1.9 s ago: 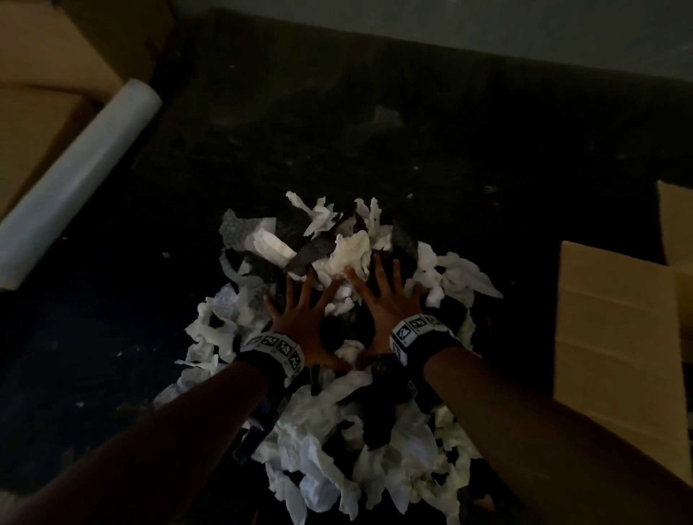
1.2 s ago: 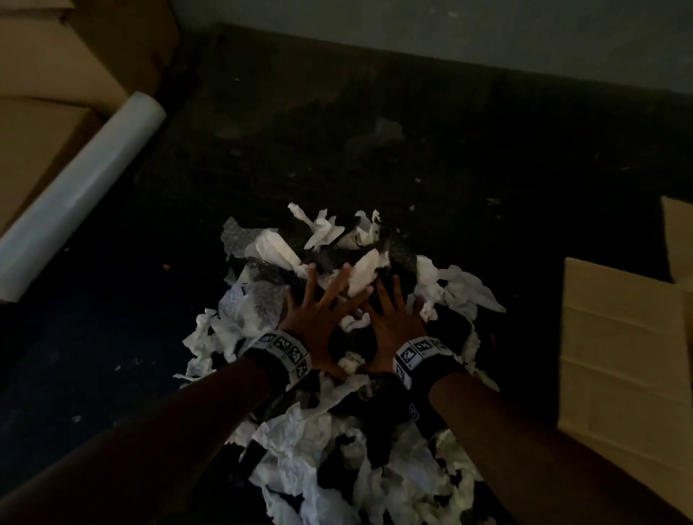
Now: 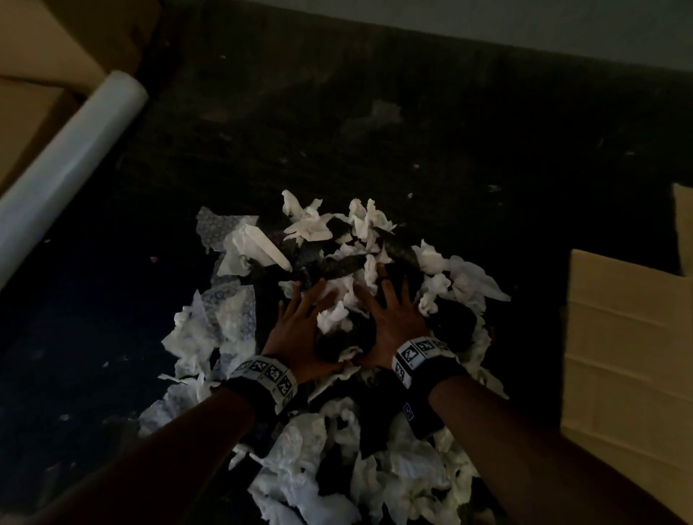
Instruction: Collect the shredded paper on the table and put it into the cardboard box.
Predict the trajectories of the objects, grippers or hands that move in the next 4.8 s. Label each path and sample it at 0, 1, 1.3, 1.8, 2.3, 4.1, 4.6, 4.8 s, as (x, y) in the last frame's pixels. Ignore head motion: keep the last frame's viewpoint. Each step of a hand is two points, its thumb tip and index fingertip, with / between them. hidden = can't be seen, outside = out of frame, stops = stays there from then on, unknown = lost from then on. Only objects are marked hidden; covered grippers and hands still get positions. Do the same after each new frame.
bunch of white paper shreds and black wrap: (342, 306) (337, 291) (352, 290) outside outside outside outside outside
left hand: (357, 361)/(337, 290) (324, 342)/(320, 277) (366, 347)/(347, 271) outside outside outside (645, 422)/(641, 375) outside
right hand: (348, 360)/(358, 283) (347, 337)/(354, 296) (358, 326)/(371, 276) outside outside outside outside outside

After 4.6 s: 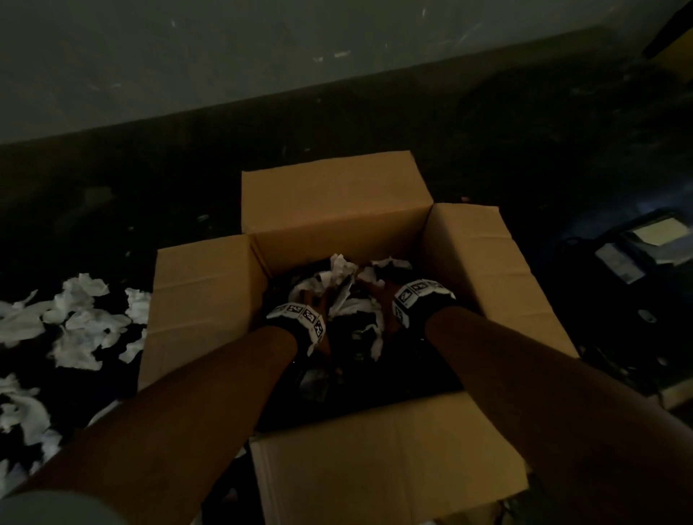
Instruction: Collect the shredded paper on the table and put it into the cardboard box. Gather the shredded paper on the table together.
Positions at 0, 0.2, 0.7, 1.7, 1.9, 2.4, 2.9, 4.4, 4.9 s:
bunch of shredded paper and bubble wrap: (60, 368) (60, 368) (60, 368) (60, 368) outside outside (8, 464) outside outside
left hand: (313, 346)/(317, 309) (340, 363)/(341, 273) (290, 320)/(279, 246) outside/(54, 512) outside/(73, 493) outside/(43, 477) outside outside outside
right hand: (374, 317)/(368, 270) (370, 346)/(360, 265) (305, 297)/(301, 244) (188, 524)/(207, 455) (200, 500)/(230, 441) outside/(95, 464) (94, 461)/(124, 393) outside/(159, 502) outside/(73, 480)

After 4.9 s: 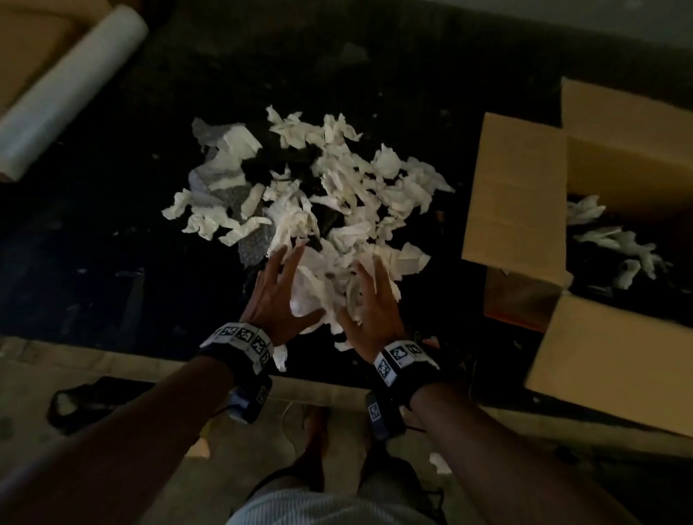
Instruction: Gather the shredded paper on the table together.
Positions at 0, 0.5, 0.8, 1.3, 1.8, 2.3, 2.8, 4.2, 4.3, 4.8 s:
bunch of shredded paper and bubble wrap: (314, 227) (314, 229) (311, 223) (316, 220) (318, 235) (315, 229) (317, 242) (315, 236) (315, 236) (317, 230)
left hand: (326, 314)/(303, 248) (304, 250)/(263, 208) (269, 193)/(220, 168) (260, 164)/(219, 145) (322, 185)/(303, 169) (287, 147)/(249, 110) (296, 169)/(291, 137) (234, 170)/(194, 145) (238, 172)/(200, 147) (270, 183)/(272, 151)
right hand: (336, 308)/(358, 263) (336, 231)/(356, 183) (346, 174)/(373, 142) (371, 162)/(408, 144) (334, 185)/(346, 170) (298, 128)/(315, 83) (302, 141)/(296, 126) (302, 115)/(313, 87) (300, 115)/(311, 85) (288, 132)/(273, 124)

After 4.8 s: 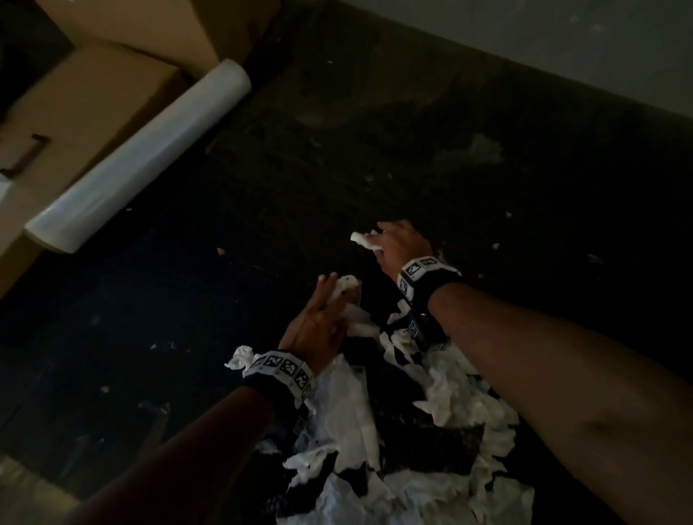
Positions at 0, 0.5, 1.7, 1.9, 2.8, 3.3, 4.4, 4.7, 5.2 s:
bunch of shredded paper and bubble wrap: (390, 422) (389, 455) (382, 449) (382, 437) (393, 474) (406, 454) (384, 450) (374, 427) (385, 411)
left hand: (342, 322)/(355, 285) (349, 320)/(365, 297) (346, 404)/(311, 327) (363, 408)/(343, 331) (388, 469)/(382, 370) outside/(436, 453) outside/(375, 435) (372, 522)/(366, 407) (363, 475)/(372, 397)
right hand: (380, 252)/(364, 234) (413, 272)/(398, 271) (386, 311)/(377, 264) (391, 311)/(362, 282) (419, 497)/(437, 424) (433, 496)/(462, 386) (403, 522)/(384, 385) (411, 473)/(375, 380) (412, 415)/(386, 375)

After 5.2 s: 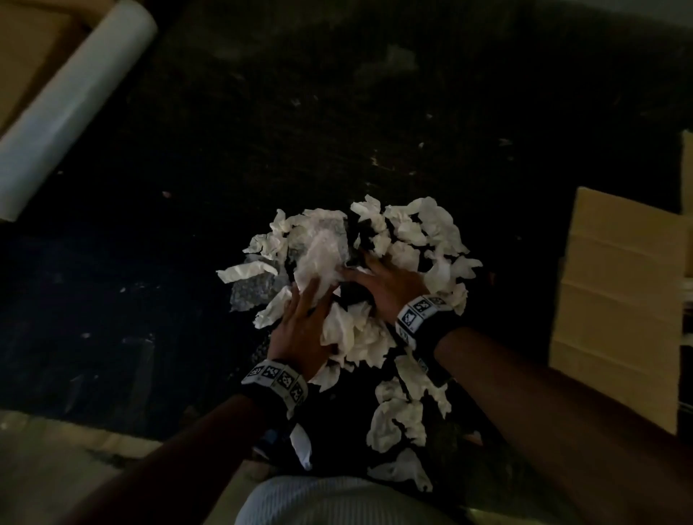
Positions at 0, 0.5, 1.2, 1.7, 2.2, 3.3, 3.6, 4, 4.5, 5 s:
bunch of shredded paper and bubble wrap: (346, 298) (343, 292) (358, 305) (378, 304) (368, 300) (355, 289) (350, 289) (352, 295) (352, 290) (362, 236)
left hand: (337, 350)/(332, 286) (317, 332)/(332, 289) (348, 342)/(333, 248) (398, 312)/(393, 264) (359, 377)/(342, 270) (369, 332)/(342, 273) (370, 330)/(339, 271) (355, 320)/(339, 277) (348, 314)/(347, 269) (344, 263)/(349, 211)
right hand: (368, 293)/(340, 265) (356, 285)/(346, 274) (357, 338)/(405, 262) (394, 328)/(444, 302) (380, 350)/(431, 258) (355, 319)/(350, 243) (360, 321)/(332, 254) (350, 303)/(342, 264) (361, 289)/(352, 266) (363, 246)/(361, 199)

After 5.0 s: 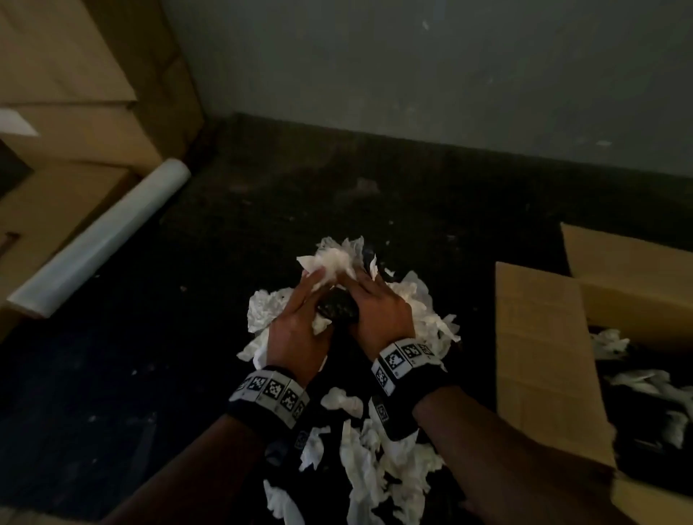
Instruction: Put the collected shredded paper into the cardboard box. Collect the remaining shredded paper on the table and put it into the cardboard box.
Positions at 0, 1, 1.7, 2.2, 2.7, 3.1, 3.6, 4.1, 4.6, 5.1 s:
bunch of shredded paper and bubble wrap: (340, 298) outside (682, 389) (633, 390) (651, 400) stops
loose white paper shreds: (379, 449) (379, 449) (379, 449) (379, 449) (379, 449) (379, 449) (379, 449) (379, 449) (358, 365) (354, 343)
left hand: (329, 323)/(330, 283) outside outside/(666, 331) (615, 425)/(611, 362) outside/(659, 335) outside (365, 410)/(342, 364) outside/(309, 465) (331, 440)/(320, 388) (326, 360)/(306, 325)
right hand: (342, 309)/(339, 275) outside (685, 411)/(680, 327) (642, 410)/(631, 346) outside/(664, 356) outside (390, 432)/(387, 389) outside/(397, 469) (371, 438)/(371, 393) (368, 382)/(391, 351)

